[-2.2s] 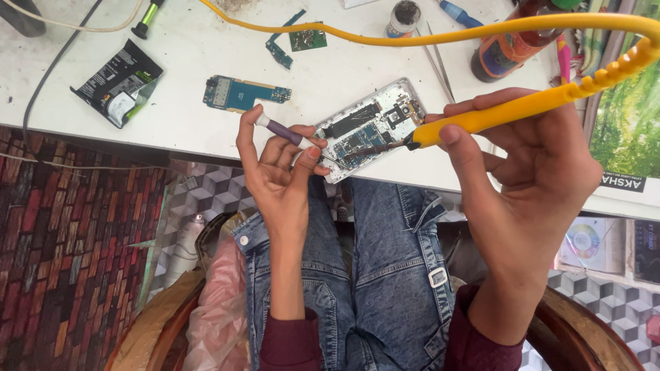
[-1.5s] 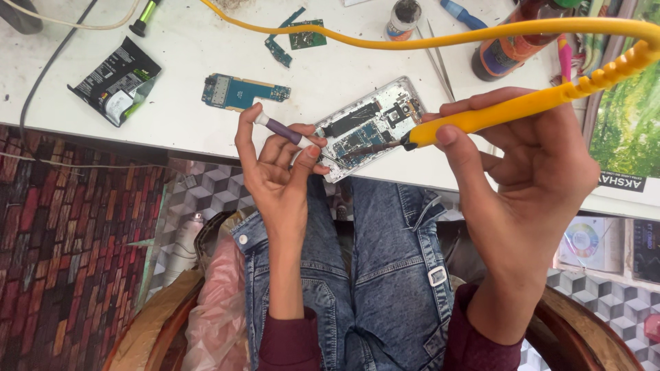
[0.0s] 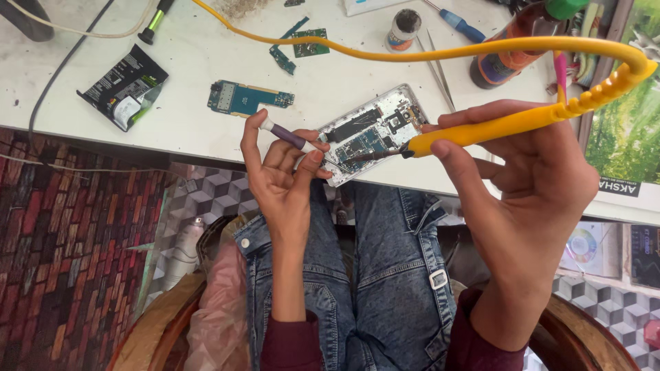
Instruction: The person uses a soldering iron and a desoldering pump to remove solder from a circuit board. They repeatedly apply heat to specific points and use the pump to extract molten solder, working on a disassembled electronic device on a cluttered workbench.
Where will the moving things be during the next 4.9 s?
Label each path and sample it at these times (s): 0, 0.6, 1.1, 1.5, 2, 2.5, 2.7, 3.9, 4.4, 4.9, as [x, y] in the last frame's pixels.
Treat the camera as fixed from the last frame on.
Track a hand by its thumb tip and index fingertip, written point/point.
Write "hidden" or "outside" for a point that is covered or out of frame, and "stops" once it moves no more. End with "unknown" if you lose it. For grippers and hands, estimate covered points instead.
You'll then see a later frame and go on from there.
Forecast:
yellow soldering iron: [487, 131] [559, 63] outside [501, 4] [501, 9] [506, 11] [503, 11] [564, 86] [519, 98] [501, 101]
right hand: [441, 143]/[480, 104] [537, 86]/[568, 68] [496, 11]/outside [479, 16]/outside [475, 24]/outside [479, 15]/outside [475, 16]/outside [529, 85]/[562, 73] [491, 87]/[528, 76] [467, 95]/[501, 79]

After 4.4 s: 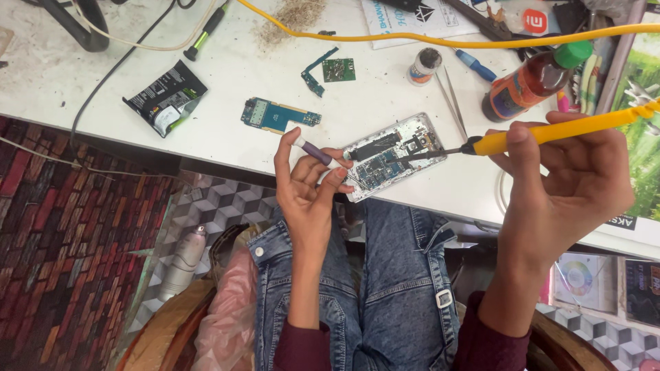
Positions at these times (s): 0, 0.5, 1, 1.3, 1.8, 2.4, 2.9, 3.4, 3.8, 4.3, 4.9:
yellow soldering iron: [547, 134] [530, 135] [524, 143] [522, 157] [521, 161] [519, 160] [521, 159] [515, 147] [519, 148] [514, 149] [503, 158]
left hand: [341, 167]/[296, 126] [339, 167]/[294, 127] [339, 167]/[295, 127] [339, 167]/[295, 127] [339, 169]/[296, 129] [337, 170]/[293, 130] [338, 169]/[292, 128] [341, 172]/[315, 132] [338, 169]/[295, 127] stops
right hand: [520, 122]/[555, 115] [497, 128]/[530, 116] [489, 135]/[526, 119] [485, 156]/[528, 134] [482, 161]/[527, 137] [480, 165]/[514, 149] [479, 164]/[515, 145] [474, 154]/[519, 113] [474, 148]/[515, 125] [474, 153]/[517, 121] [459, 161]/[500, 137]

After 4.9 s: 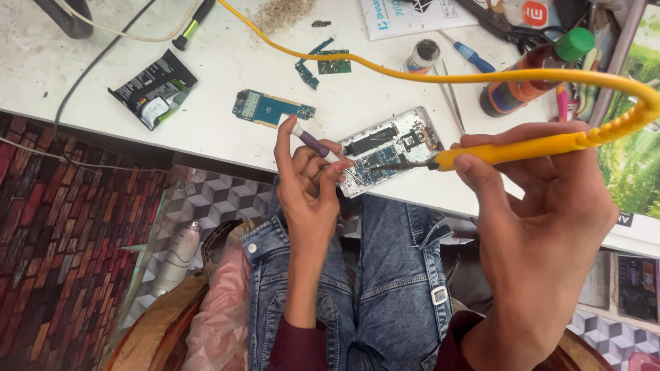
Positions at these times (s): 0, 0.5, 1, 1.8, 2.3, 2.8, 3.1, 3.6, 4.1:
yellow soldering iron: [510, 153] [492, 157] [498, 152] [500, 151] [504, 149] [489, 153] [495, 152] [504, 151] [509, 156]
right hand: [464, 156]/[508, 130] [449, 158]/[491, 132] [455, 157]/[494, 124] [455, 156]/[495, 131] [460, 154]/[500, 126] [446, 162]/[482, 134] [450, 157]/[490, 131] [460, 155]/[504, 126] [465, 159]/[506, 132]

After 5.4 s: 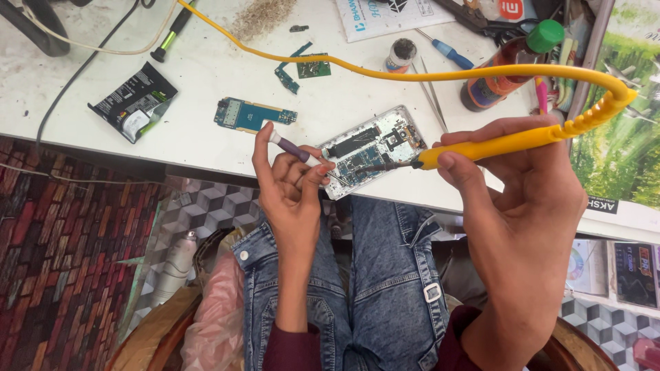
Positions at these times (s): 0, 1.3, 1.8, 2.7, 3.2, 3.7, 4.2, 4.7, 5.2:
yellow soldering iron: [493, 147] [478, 154] [480, 151] [492, 103] [487, 80] [530, 102] [507, 107] [502, 108] [497, 115]
right hand: [449, 155]/[488, 126] [436, 160]/[469, 127] [440, 158]/[472, 126] [464, 93]/[496, 89] [461, 73]/[492, 69] [496, 83]/[537, 88] [488, 95]/[515, 89] [481, 101]/[511, 85] [470, 109]/[506, 97]

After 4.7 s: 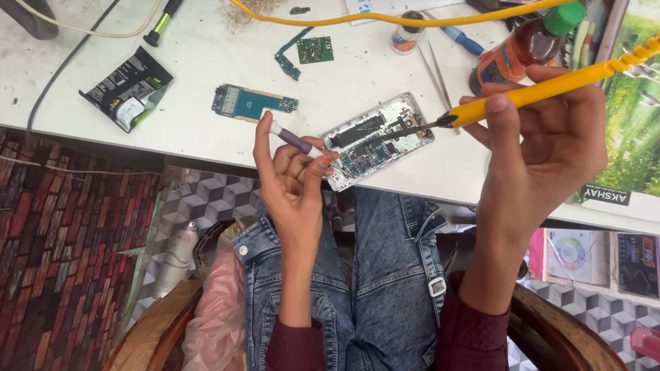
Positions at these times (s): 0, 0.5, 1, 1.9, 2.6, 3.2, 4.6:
yellow soldering iron: [522, 97] [517, 104] [493, 139] [474, 157] [481, 151] [486, 141] [479, 204]
purple and white screwdriver: [299, 143] [298, 144] [296, 147] [295, 149] [293, 150] [295, 155] [293, 157]
left hand: [319, 155]/[266, 115] [318, 155]/[266, 115] [316, 158]/[261, 118] [311, 162]/[261, 122] [310, 163]/[258, 125] [315, 166]/[261, 129] [314, 167]/[257, 132]
right hand: [499, 89]/[532, 72] [488, 97]/[528, 85] [446, 126]/[497, 111] [434, 152]/[454, 143] [440, 150]/[465, 140] [450, 143]/[465, 122] [477, 208]/[472, 191]

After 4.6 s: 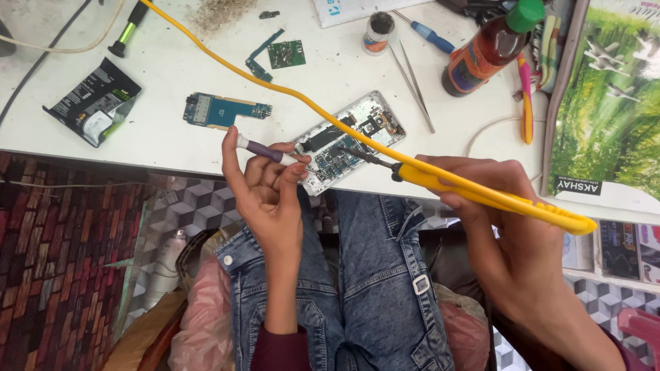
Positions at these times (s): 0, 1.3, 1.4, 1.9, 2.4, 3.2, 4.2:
yellow soldering iron: [459, 190] [425, 216] [428, 215] [444, 7] [433, 10] [492, 158] [475, 141]
purple and white screwdriver: [270, 154] [263, 155] [264, 155] [265, 153] [264, 155] [261, 158] [242, 162]
left hand: [292, 163]/[230, 129] [287, 164]/[224, 133] [289, 164]/[227, 131] [291, 163]/[229, 131] [291, 165]/[226, 131] [288, 167]/[222, 133] [270, 166]/[202, 134]
right hand: [457, 193]/[451, 176] [406, 218]/[405, 194] [410, 215]/[409, 193] [455, 43]/[457, 21] [435, 35]/[434, 24] [468, 159]/[490, 126] [459, 148]/[469, 120]

